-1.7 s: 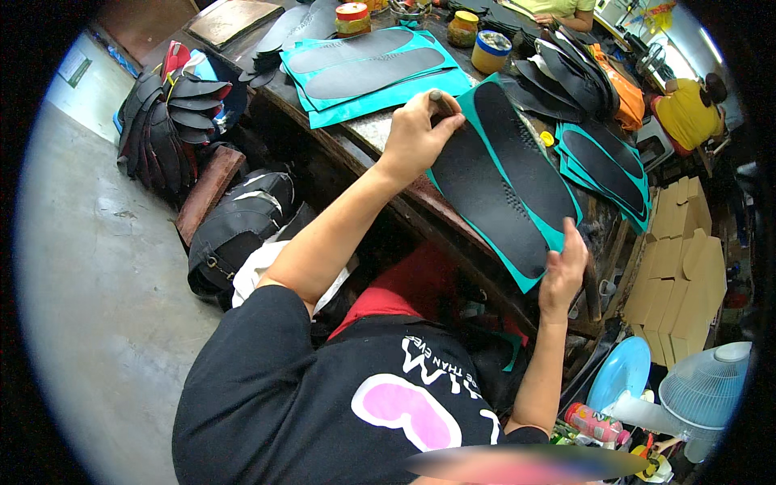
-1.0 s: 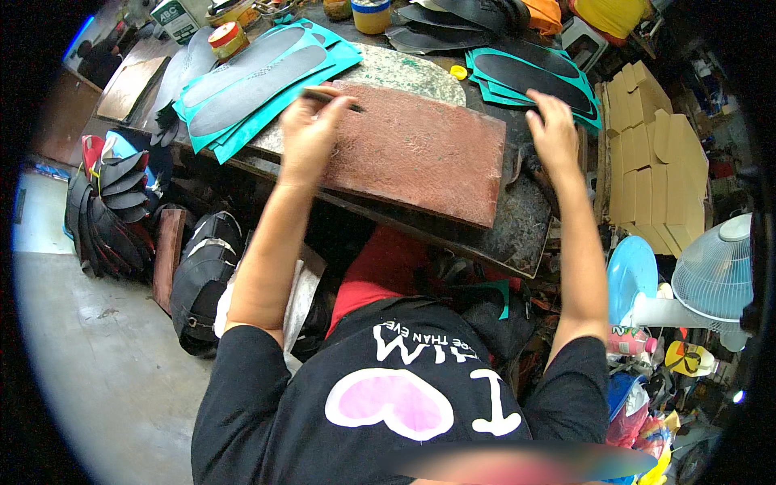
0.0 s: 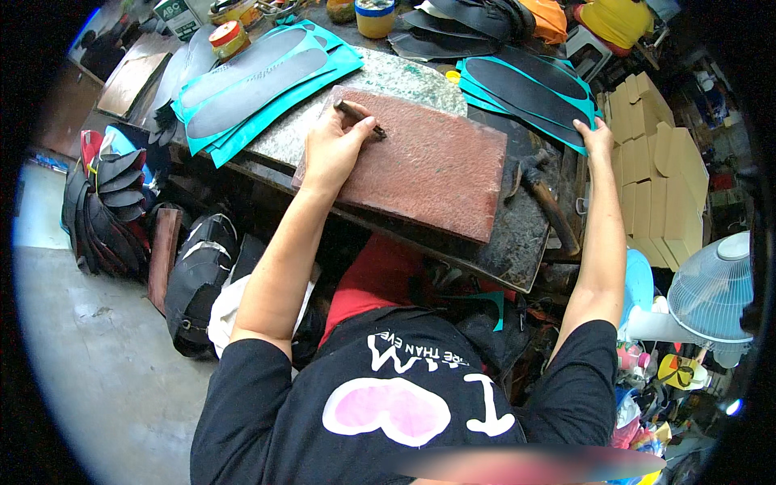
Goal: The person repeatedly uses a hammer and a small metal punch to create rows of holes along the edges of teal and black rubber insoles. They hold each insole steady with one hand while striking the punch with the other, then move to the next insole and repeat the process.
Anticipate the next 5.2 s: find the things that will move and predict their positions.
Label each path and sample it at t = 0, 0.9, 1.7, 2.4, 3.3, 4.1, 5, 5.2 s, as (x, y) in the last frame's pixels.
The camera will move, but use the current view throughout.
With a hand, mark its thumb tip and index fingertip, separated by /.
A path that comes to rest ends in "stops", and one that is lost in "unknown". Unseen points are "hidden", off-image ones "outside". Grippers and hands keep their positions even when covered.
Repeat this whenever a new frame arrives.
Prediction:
teal sheet with two black insoles: (531, 90) (563, 27) (400, 173) stops
small metal punch: (360, 119) (348, 110) (308, 153) (452, 41) (347, 82) (390, 83) (374, 87) (386, 87)
claw hammer with wooden handle: (546, 200) (546, 200) (546, 200) (546, 200) (539, 189) (458, 101) (458, 126) (485, 109)
left hand: (370, 120)/(366, 117) (358, 112)/(354, 106) (318, 147)/(315, 142) (459, 61)/(455, 54) (363, 80)/(361, 77) (388, 94)/(382, 85) (388, 86)/(384, 84) (401, 95)/(394, 90)
right hand: (573, 120)/(593, 118) (648, 76)/(657, 71) (495, 217)/(510, 185) (519, 200)/(531, 179) (547, 202)/(562, 189) (489, 112)/(503, 66) (489, 124)/(499, 88) (507, 115)/(522, 74)

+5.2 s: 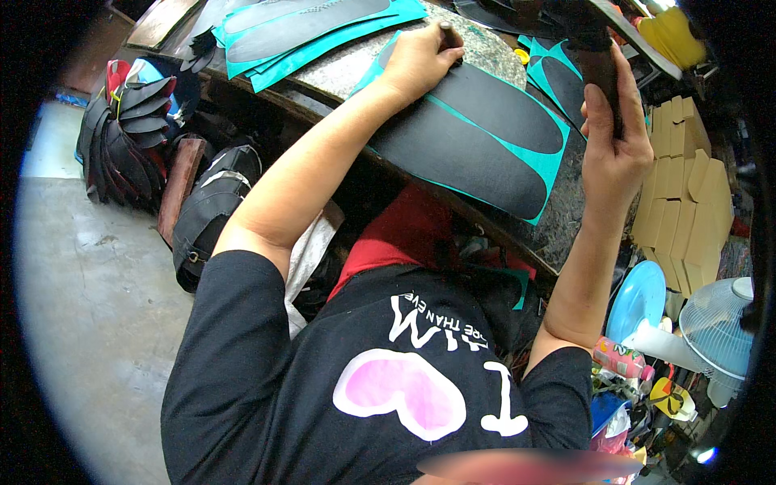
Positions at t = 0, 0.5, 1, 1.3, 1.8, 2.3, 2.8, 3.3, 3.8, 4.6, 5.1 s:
small metal punch: (449, 41) (453, 43) (460, 46) (493, 55) (499, 60) (481, 66) (426, 36) (443, 34) (473, 47) (458, 43) (463, 46)
claw hammer with wooden handle: (594, 61) (606, 76) (603, 86) (567, 93) (567, 95) (562, 114) (559, 110) (530, 66) (538, 69) (623, 80) (592, 85)
left hand: (463, 51)/(456, 45) (466, 48)/(459, 43) (473, 50)/(468, 46) (488, 62)/(484, 54) (497, 68)/(489, 58) (484, 53)/(485, 60) (441, 38)/(435, 40) (455, 46)/(445, 38) (467, 53)/(461, 43) (471, 49)/(464, 43) (478, 49)/(473, 46)
right hand: (578, 88)/(599, 54) (589, 102)/(611, 69) (594, 113)/(614, 85) (557, 110)/(570, 79) (569, 112)/(588, 78) (560, 135)/(571, 111) (566, 128)/(574, 107) (529, 91)/(540, 60) (551, 90)/(569, 57) (604, 103)/(626, 76) (588, 112)/(602, 86)

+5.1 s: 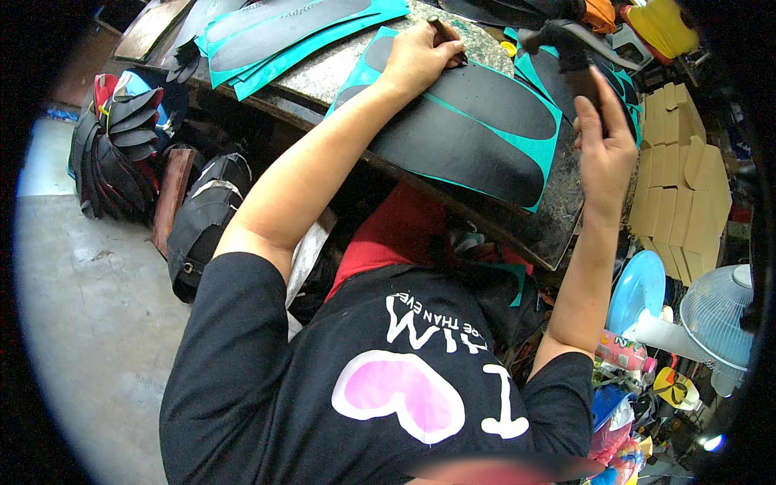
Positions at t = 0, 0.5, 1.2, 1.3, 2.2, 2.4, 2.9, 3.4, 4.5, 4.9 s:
small metal punch: (447, 41) (421, 18) (453, 41) (428, 33) (459, 39) (441, 37) (458, 37) (423, 34) (441, 33) (413, 21)
claw hammer with wooden handle: (580, 75) (553, 91) (517, 61) (537, 73) (595, 66) (554, 78) (548, 82) (578, 64) (615, 63) (549, 87)
left hand: (463, 44)/(458, 40) (440, 22)/(436, 22) (457, 53)/(448, 41) (444, 37)/(437, 31) (461, 48)/(457, 38) (454, 39)/(446, 35) (467, 42)/(456, 35) (438, 39)/(431, 34) (455, 41)/(449, 38) (435, 24)/(427, 24)
right hand: (578, 103)/(592, 75) (556, 117)/(568, 90) (523, 84)/(532, 48) (533, 89)/(544, 61) (579, 88)/(600, 54) (556, 99)/(568, 71) (545, 100)/(558, 68) (579, 97)/(590, 64) (602, 97)/(618, 67) (549, 107)/(559, 84)

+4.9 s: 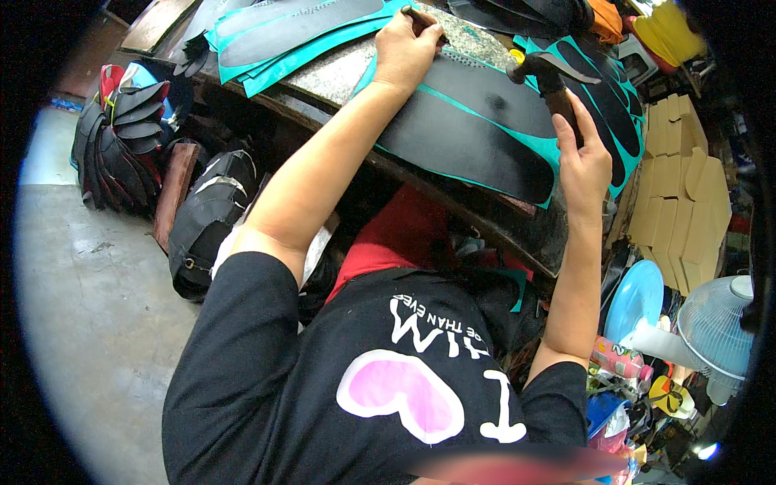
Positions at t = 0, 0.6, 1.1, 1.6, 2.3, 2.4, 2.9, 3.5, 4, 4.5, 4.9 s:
teal sheet with two black insoles: (458, 107) (458, 107) (458, 107) (458, 107) (458, 107) (458, 107) (435, 88) (442, 93) stops
small metal punch: (424, 25) (472, 47) (479, 45) (445, 38) (433, 51) (431, 53) (421, 65) (452, 72) (472, 81) (469, 83) (453, 76)
claw hammer with wooden handle: (557, 97) (536, 79) (552, 62) (591, 77) (589, 167) (578, 170) (552, 151) (534, 118) (555, 125) (579, 146) (616, 152)
left hand: (447, 29)/(439, 29) (468, 59)/(464, 50) (476, 61)/(469, 49) (459, 45)/(450, 41) outside outside (436, 68)/(431, 66) (455, 81)/(453, 72) (464, 91)/(462, 82) stops
right hand: (556, 117)/(567, 94) (532, 92)/(545, 64) (550, 88)/(570, 51) (587, 105)/(599, 76) (590, 178)/(578, 172) (580, 187)/(568, 179) (551, 171)/(546, 163) (532, 141)/(545, 106) (546, 151)/(571, 118) (564, 167)/(589, 135) (605, 183)/(626, 149)

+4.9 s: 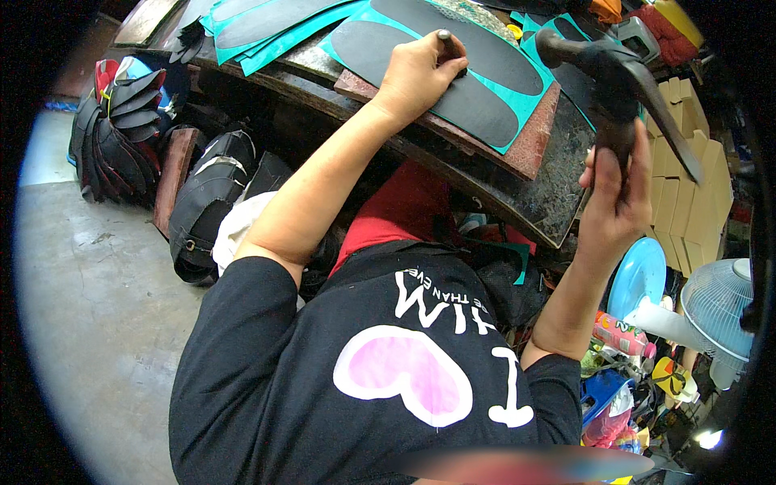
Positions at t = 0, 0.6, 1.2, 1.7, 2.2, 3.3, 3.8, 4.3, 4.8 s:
teal sheet with two black insoles: (441, 63) (441, 63) (440, 70) (424, 49) stops
small metal punch: (450, 48) (443, 46) (338, 33) (412, 25) (444, 36) (492, 51) (403, 2) (412, 23) (441, 33)
claw hammer with wooden handle: (615, 119) (633, 140) (526, 132) (553, 97) (595, 91) (555, 89) (552, 125) stops
left hand: (464, 60)/(460, 52) (458, 49)/(455, 46) (352, 30)/(347, 28) (428, 31)/(425, 28) (456, 43)/(448, 36) (487, 66)/(481, 51) outside (428, 29)/(422, 25) (454, 38)/(447, 34)
right hand: (605, 149)/(625, 116) (605, 165)/(634, 132) (532, 144)/(517, 142) (553, 113)/(560, 103) (593, 120)/(605, 94) (567, 102)/(586, 72) (551, 141)/(564, 120) stops

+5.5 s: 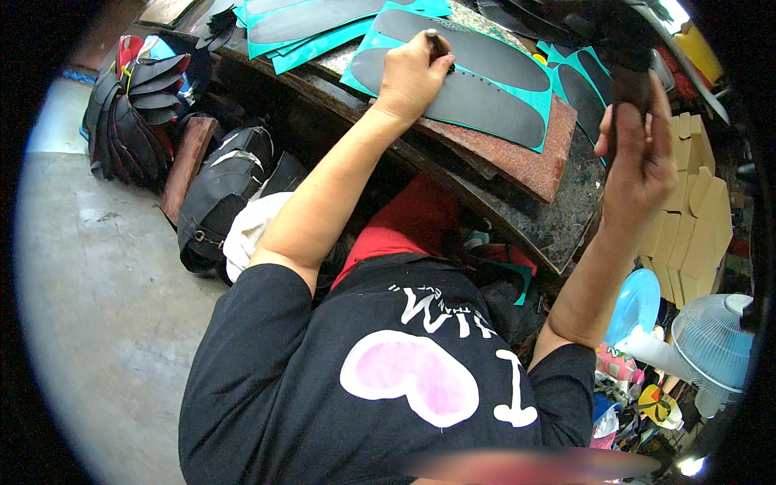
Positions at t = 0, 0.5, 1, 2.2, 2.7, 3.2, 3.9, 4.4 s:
small metal punch: (439, 48) (437, 47) (445, 49) (472, 55) (483, 61) (427, 33) (444, 49) (454, 53)
claw hammer with wooden handle: (629, 79) (578, 90) (577, 96) (644, 121) (659, 141) (572, 139) (577, 104) (575, 114)
left hand: (452, 55)/(445, 47) (449, 53)/(441, 48) (458, 52)/(450, 48) (484, 67)/(478, 59) (492, 73)/(484, 62) (441, 37)/(438, 37) (459, 52)/(452, 49) (468, 57)/(463, 51)
right hand: (611, 108)/(630, 77) (577, 118)/(591, 88) (577, 118)/(593, 91) (623, 146)/(648, 121) (629, 154)/(651, 128) (571, 156)/(584, 133) (577, 126)/(591, 99) (572, 134)/(587, 111)

